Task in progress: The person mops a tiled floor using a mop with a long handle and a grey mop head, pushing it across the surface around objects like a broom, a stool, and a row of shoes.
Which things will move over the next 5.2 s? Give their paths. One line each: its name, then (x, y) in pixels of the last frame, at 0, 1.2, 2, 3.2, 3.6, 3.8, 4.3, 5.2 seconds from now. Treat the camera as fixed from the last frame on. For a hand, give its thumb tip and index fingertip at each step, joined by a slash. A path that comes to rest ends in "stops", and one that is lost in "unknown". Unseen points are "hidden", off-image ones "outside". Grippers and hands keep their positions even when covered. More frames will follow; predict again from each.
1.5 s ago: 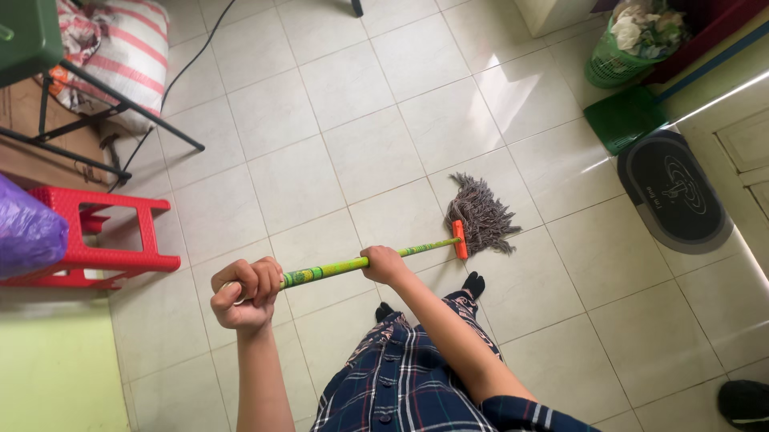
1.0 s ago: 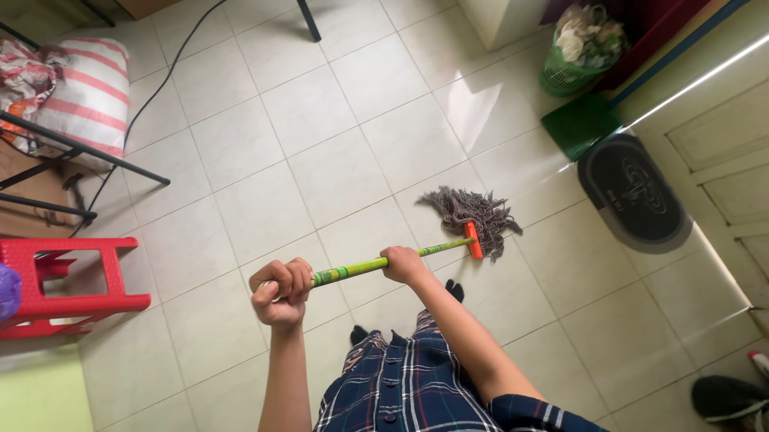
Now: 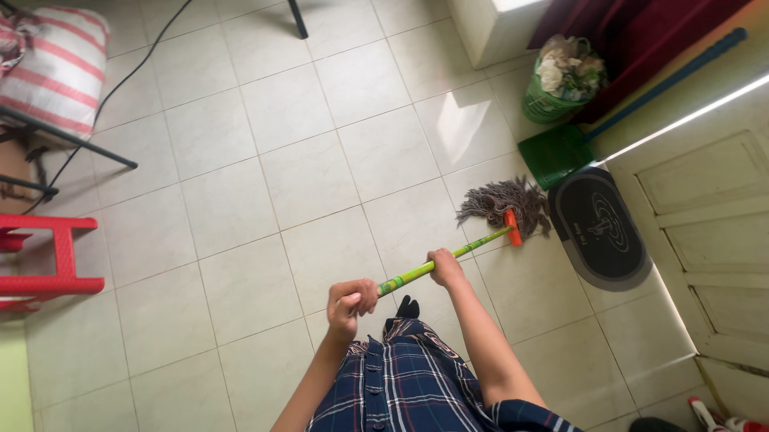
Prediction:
grey string mop with green handle: (466, 248) (252, 256) (311, 212) (439, 159) (401, 178) (384, 197) (365, 260) (477, 280)
left hand: (355, 297)/(354, 311) (14, 369)/(37, 372) (132, 271)/(141, 276) (340, 202)/(340, 212) (281, 200)/(280, 216) (243, 210)/(246, 227) (196, 267)/(200, 280) (345, 298)/(345, 303)
right hand: (431, 266)/(428, 265) (246, 284)/(229, 282) (299, 243)/(294, 240) (406, 199)/(409, 197) (365, 206)/(371, 208) (343, 215)/(354, 222) (336, 264)/(338, 264) (426, 283)/(425, 281)

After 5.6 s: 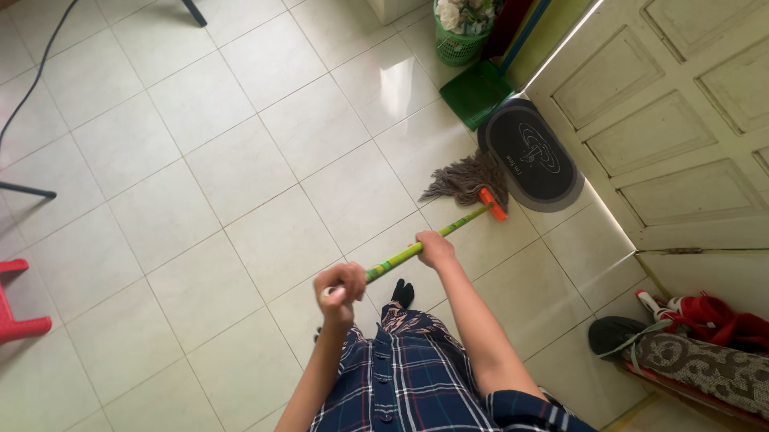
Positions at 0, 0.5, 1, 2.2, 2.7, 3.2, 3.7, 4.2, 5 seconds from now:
grey string mop with green handle: (452, 228) (445, 260) (404, 342) (548, 308) (545, 323) (462, 380) outside outside (373, 376)
left hand: (343, 289)/(344, 293) (345, 351)/(345, 358) outside (473, 415)/(470, 412) outside outside outside outside outside
right hand: (412, 246)/(420, 247) (403, 272)/(413, 273) (366, 341)/(367, 339) (496, 318)/(496, 315) (488, 330)/(490, 328) (413, 373)/(418, 372) outside outside (359, 372)/(365, 367)

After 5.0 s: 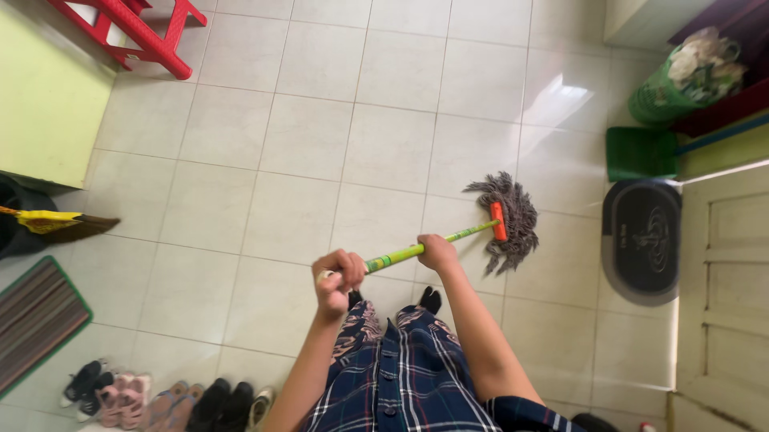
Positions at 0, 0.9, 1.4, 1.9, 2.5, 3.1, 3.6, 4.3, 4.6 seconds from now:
grey string mop with green handle: (457, 236) (466, 248) (341, 262) (311, 282) (376, 307) (467, 343) (447, 355) (273, 351) (192, 367)
left hand: (338, 272)/(344, 280) (363, 300)/(367, 313) (178, 350)/(186, 362) (99, 350)/(116, 356) (202, 356)/(216, 359) (351, 419)/(359, 417) outside outside outside
right hand: (415, 248)/(422, 249) (424, 260)/(432, 260) (318, 274)/(328, 272) (293, 288)/(297, 287) (351, 305)/(355, 304) (430, 332)/(438, 334) (417, 342)/(421, 343) (272, 343)/(286, 343) (208, 361)/(223, 357)

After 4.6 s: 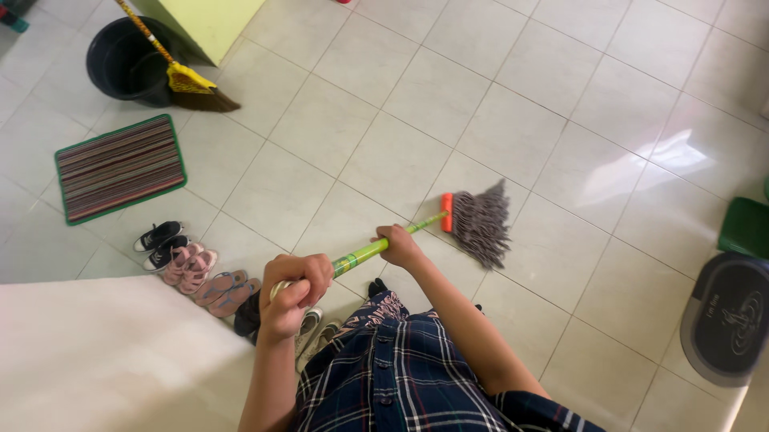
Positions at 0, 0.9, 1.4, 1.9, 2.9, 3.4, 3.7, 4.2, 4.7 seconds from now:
grey string mop with green handle: (416, 227) (478, 212) (553, 208) (514, 209) (320, 145) (338, 180) (404, 211) (480, 244) (456, 248)
left hand: (306, 291)/(310, 300) (338, 194)/(351, 211) (466, 199)/(467, 212) (415, 194)/(415, 209) (149, 169)/(167, 181) (153, 187)/(160, 191) (247, 196)/(258, 205) (362, 246)/(372, 255) (338, 259)/(344, 271)
right hand: (371, 241)/(385, 243) (421, 227)/(420, 227) (496, 229)/(497, 227) (461, 229)/(462, 230) (300, 174)/(310, 179) (314, 198)/(318, 202) (367, 215)/(372, 218) (440, 244)/(443, 244) (419, 249)/(424, 249)

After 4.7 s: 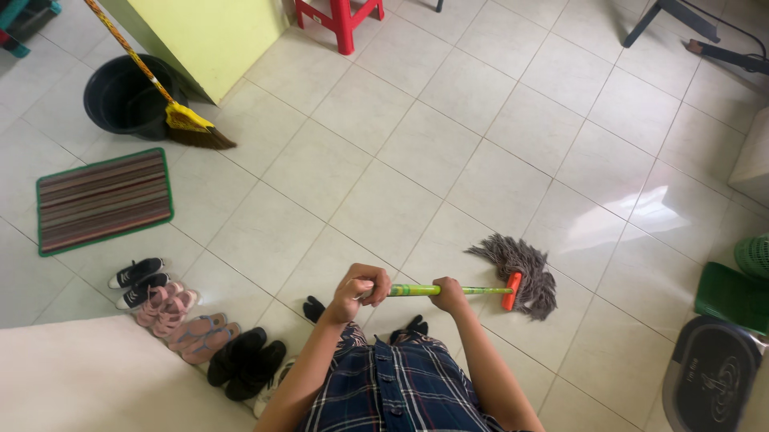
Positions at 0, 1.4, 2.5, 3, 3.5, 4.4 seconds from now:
grey string mop with green handle: (472, 290) (268, 207) (421, 198) (420, 167) (393, 156) (331, 128)
left hand: (368, 284)/(370, 298) (85, 250)/(118, 267) (331, 254)/(348, 264) (327, 213)/(344, 224) (281, 174)/(297, 189) (183, 128)/(209, 153)
right hand: (427, 292)/(432, 292) (252, 243)/(266, 243) (392, 235)/(396, 234) (395, 210)/(399, 209) (375, 198)/(374, 197) (313, 187)/(314, 188)

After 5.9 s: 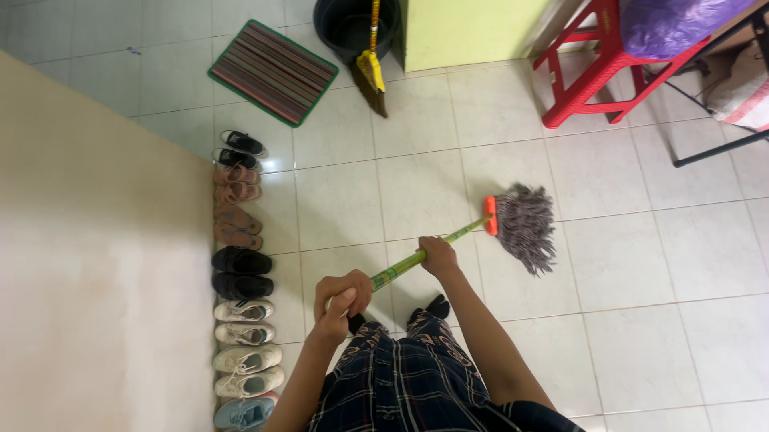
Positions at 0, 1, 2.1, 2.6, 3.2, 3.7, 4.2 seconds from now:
grey string mop with green handle: (457, 235) (348, 282) (501, 192) (492, 202) (460, 252) (437, 284) (439, 342)
left hand: (352, 290)/(349, 313) (169, 391)/(188, 390) (418, 258)/(427, 265) (407, 256)/(417, 265) (395, 269)/(414, 262) (406, 303)/(440, 309) (451, 404)/(460, 391)
right hand: (417, 251)/(423, 250) (320, 290)/(330, 293) (470, 234)/(471, 224) (442, 241)/(449, 231) (410, 297)/(418, 289) (385, 379)/(397, 378) outside

